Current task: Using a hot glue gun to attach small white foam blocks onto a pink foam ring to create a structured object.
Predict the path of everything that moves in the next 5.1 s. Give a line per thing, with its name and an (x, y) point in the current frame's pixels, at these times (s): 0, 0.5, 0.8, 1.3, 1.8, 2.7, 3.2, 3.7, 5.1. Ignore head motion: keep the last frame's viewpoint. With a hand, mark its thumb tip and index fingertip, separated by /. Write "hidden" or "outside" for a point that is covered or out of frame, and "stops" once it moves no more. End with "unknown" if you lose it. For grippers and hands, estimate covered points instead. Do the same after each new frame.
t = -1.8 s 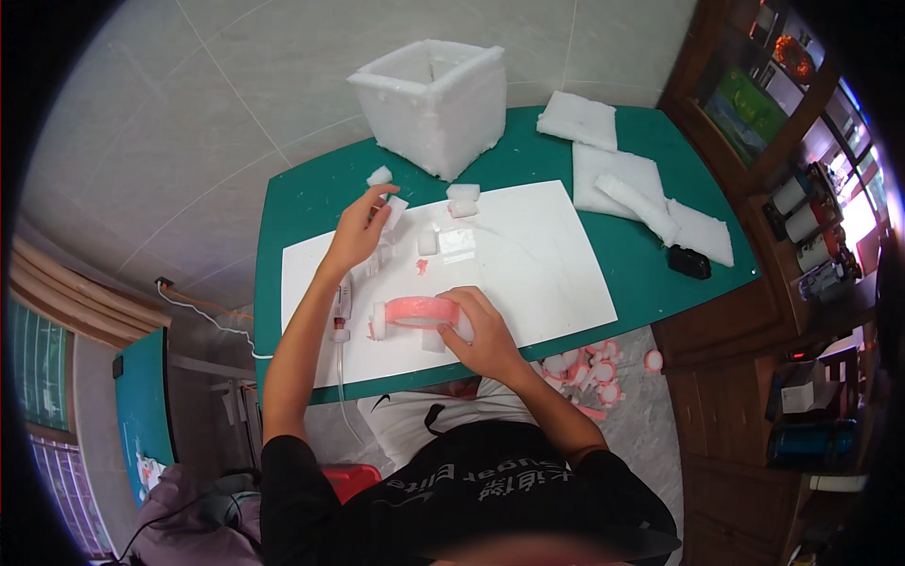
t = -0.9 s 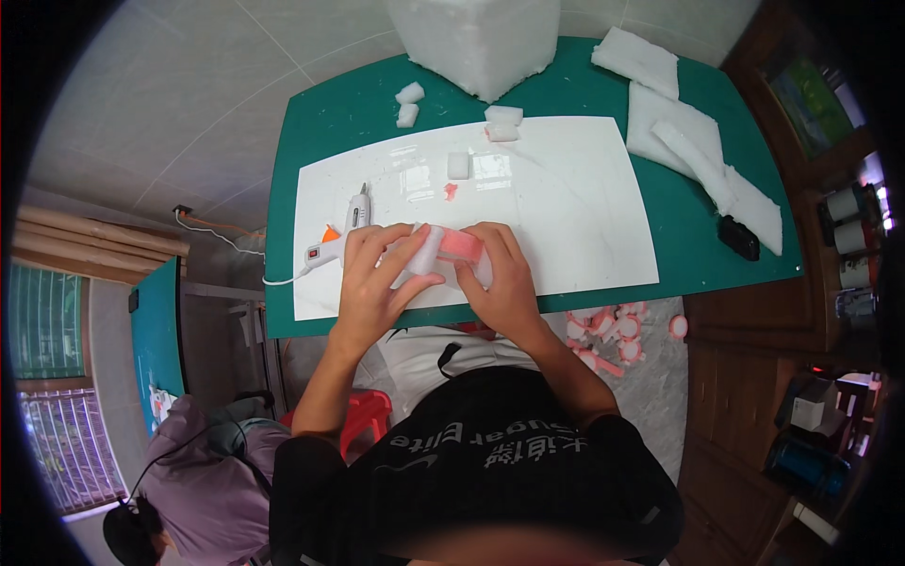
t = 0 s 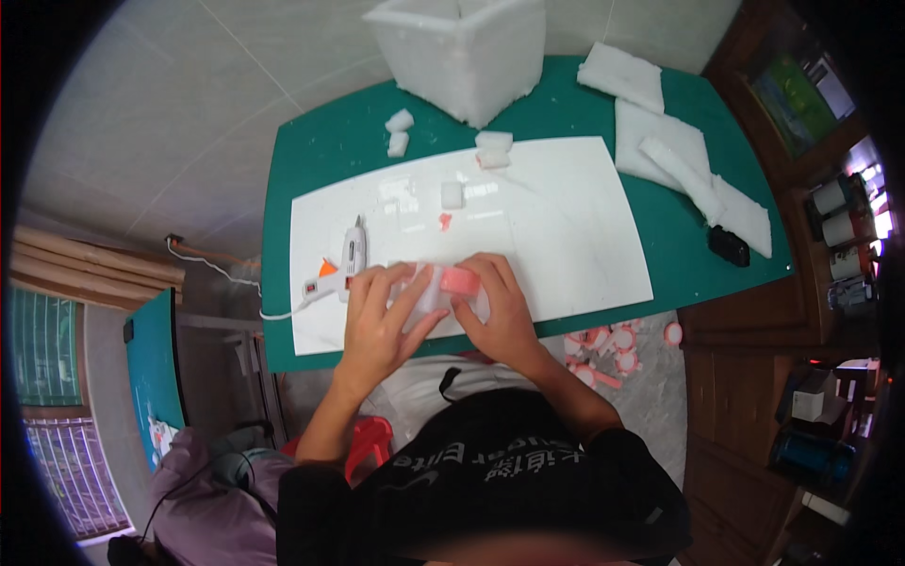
white foam box: (461, 54) (461, 54) (461, 54) (461, 54) (461, 54) (461, 54) (461, 54) (458, 46) (519, 44)
right hand: (459, 300)/(462, 266) (458, 306)/(463, 261) (466, 312)/(470, 257) (513, 261)/(508, 242) (537, 254)/(511, 250) (533, 255)/(508, 256) (494, 175)/(492, 137) (481, 104)/(466, 55) (551, 92)/(585, 51)

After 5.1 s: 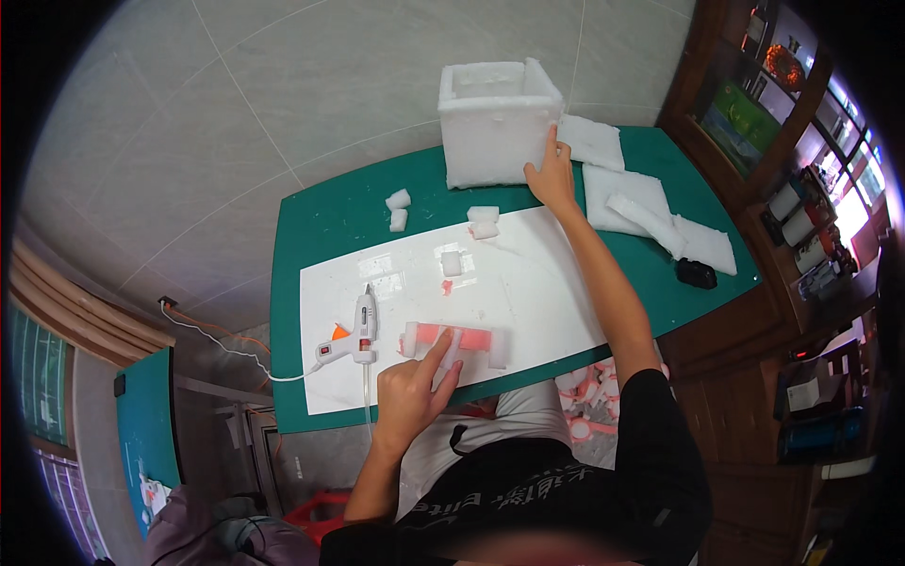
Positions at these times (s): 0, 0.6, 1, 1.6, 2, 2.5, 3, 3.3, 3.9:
right hand: (527, 166)/(554, 125) (534, 188)/(554, 153) (558, 144)/(578, 125) (523, 90)/(552, 79) (521, 90)/(550, 79) (547, 103)/(572, 91) (533, 170)/(556, 146) (531, 178)/(550, 159) (527, 179)/(549, 160)

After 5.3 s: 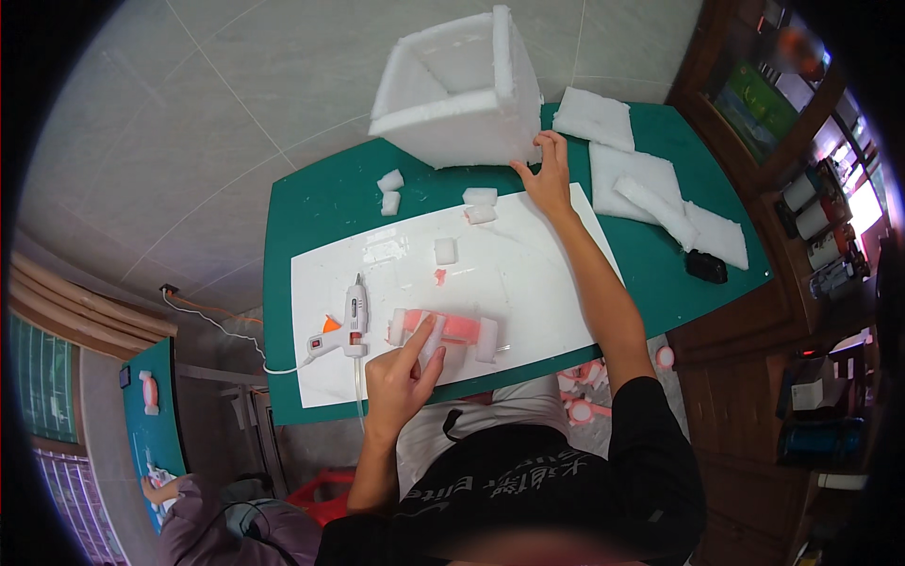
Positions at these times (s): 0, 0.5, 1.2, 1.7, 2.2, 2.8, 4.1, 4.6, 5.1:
pink foam ring with white blocks: (447, 328) (445, 329) (444, 331) (445, 331) (444, 331) (441, 330) (442, 319) (440, 322) (496, 291)
small white foam block: (431, 334) (428, 335) (428, 337) (429, 337) (427, 338) (425, 334) (414, 315) (416, 287) (466, 316)
white foam box: (460, 96) (448, 149) (461, 151) (461, 155) (447, 106) (446, 123) stops
left hand: (436, 353)/(430, 316) (435, 354)/(427, 318) (432, 356)/(425, 320) (434, 356)/(428, 321) (432, 357)/(424, 322) (431, 356)/(422, 320) (418, 359)/(431, 314) (421, 343)/(428, 319) (443, 346)/(442, 328)
right hand: (515, 162)/(534, 140) (527, 169)/(533, 153) (530, 172)/(525, 153) (519, 180)/(520, 154) (508, 162)/(520, 166) (506, 168)/(518, 162) stops

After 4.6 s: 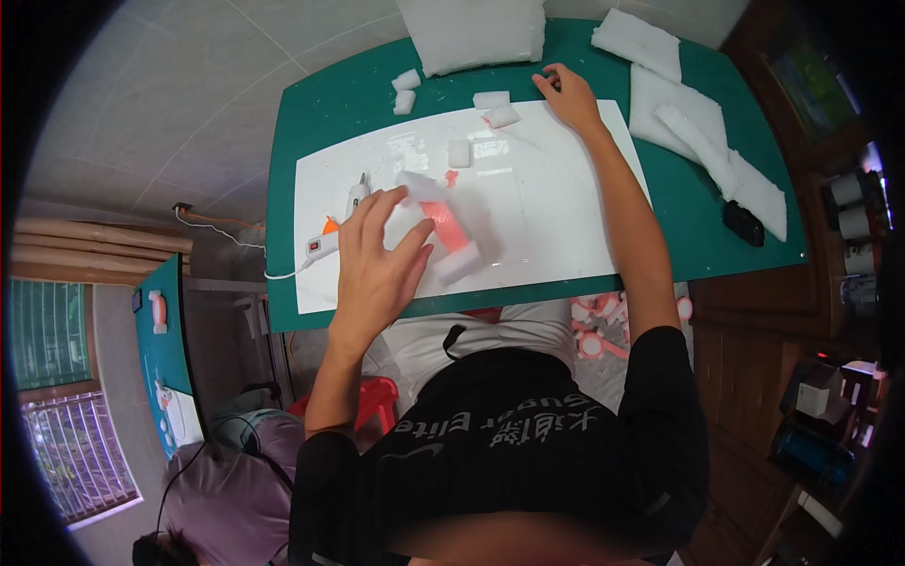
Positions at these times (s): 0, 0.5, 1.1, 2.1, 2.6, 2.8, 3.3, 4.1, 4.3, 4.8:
pink foam ring with white blocks: (443, 226) (510, 199) (511, 195) (485, 217) (545, 232) (664, 220) (737, 339) hidden hidden hidden
small white foam block: (419, 187) (474, 223) (475, 219) (437, 238) hidden hidden hidden hidden hidden hidden
left hand: (421, 249)/(428, 221) (445, 253)/(445, 234) (479, 240)/(461, 207) (446, 259)/(431, 230) (446, 299)/(437, 261) (427, 303)/(418, 274) (430, 282)/(435, 266) (436, 288)/(437, 273) (392, 289)/(394, 278) (222, 320)/(218, 317)
right hand: (532, 78)/(546, 71) (533, 78)/(545, 73) (564, 148)/(549, 156) (551, 222)/(555, 188) (588, 224)/(595, 186) (693, 230)/(697, 204) (753, 355)/(760, 337) (610, 372)/(619, 356) (598, 372)/(601, 359) (613, 275)/(613, 273)

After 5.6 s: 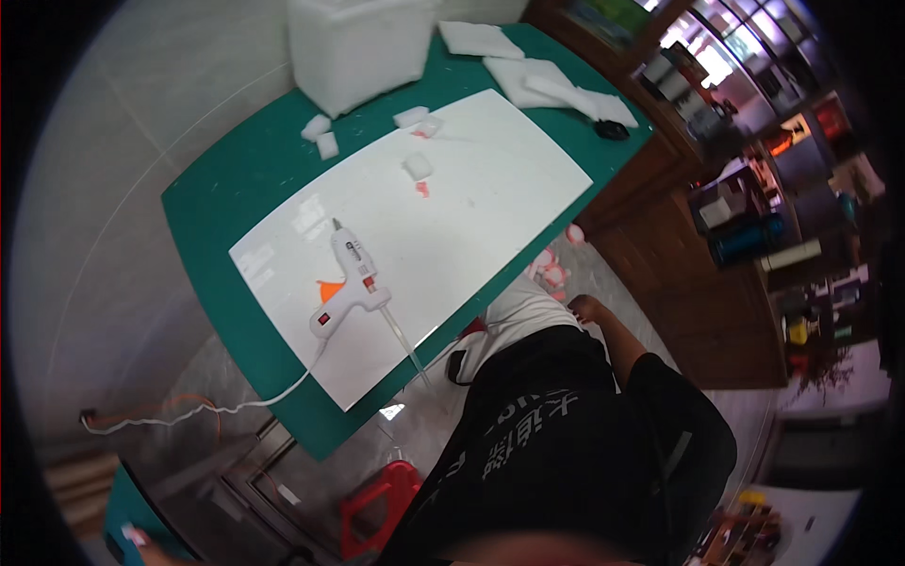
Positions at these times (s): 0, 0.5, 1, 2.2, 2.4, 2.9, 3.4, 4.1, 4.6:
pink foam ring with white blocks: (139, 539) (132, 536) (86, 362) (468, 208) (468, 208) (476, 214) (482, 193) (482, 207) (478, 210)
white hot glue gun: (358, 273) (358, 273) (358, 273) (358, 273) (358, 273) (343, 280) (338, 316) (465, 281) (466, 284)
left hand: (133, 525)/(140, 544) (134, 534)/(134, 538) (104, 391)/(93, 385) (429, 277)/(418, 254) (348, 338)/(334, 290) (328, 330)/(316, 288) (348, 338)/(323, 320) (468, 307)/(455, 297) (466, 313)/(454, 311)
right hand: (569, 312)/(568, 310) (555, 294)/(555, 293) (552, 262)/(555, 257) (432, 145)/(419, 142) (428, 159)/(410, 153) (488, 209)/(459, 186) (499, 198)/(485, 171) (499, 216)/(491, 189) (495, 220)/(485, 193)

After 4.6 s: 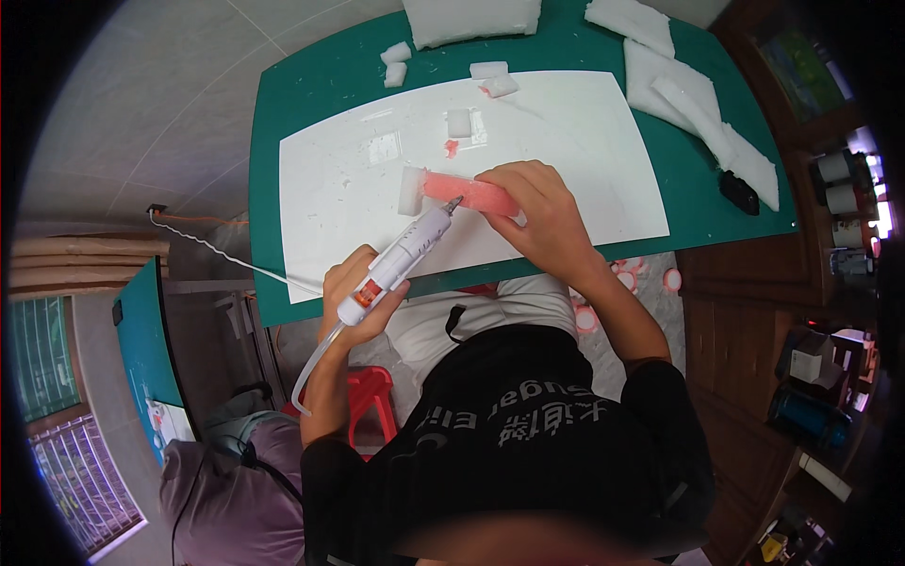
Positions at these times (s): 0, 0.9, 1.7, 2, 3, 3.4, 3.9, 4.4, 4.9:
pink foam ring with white blocks: (470, 194) (510, 197) (505, 207) (506, 211) (510, 217) (510, 214) (514, 217) stops
white hot glue gun: (399, 260) (348, 198) (355, 195) stops
small white foam block: (458, 123) (458, 123) (457, 120) (485, 190) (489, 218) (487, 215) (488, 221) stops
left hand: (404, 286)/(390, 277) (337, 238)/(331, 205) (461, 136)/(475, 101) (469, 210)/(478, 157) (482, 248)/(488, 212) (482, 247)/(486, 213) (484, 249)/(490, 215) stops
right hand: (492, 213)/(484, 179) (523, 212)/(532, 184) (517, 222)/(521, 194) (511, 225)/(513, 197) (508, 229)/(507, 201) (509, 228)/(508, 200) (561, 218)/(557, 167) (576, 194)/(575, 185) (574, 193)/(573, 184)

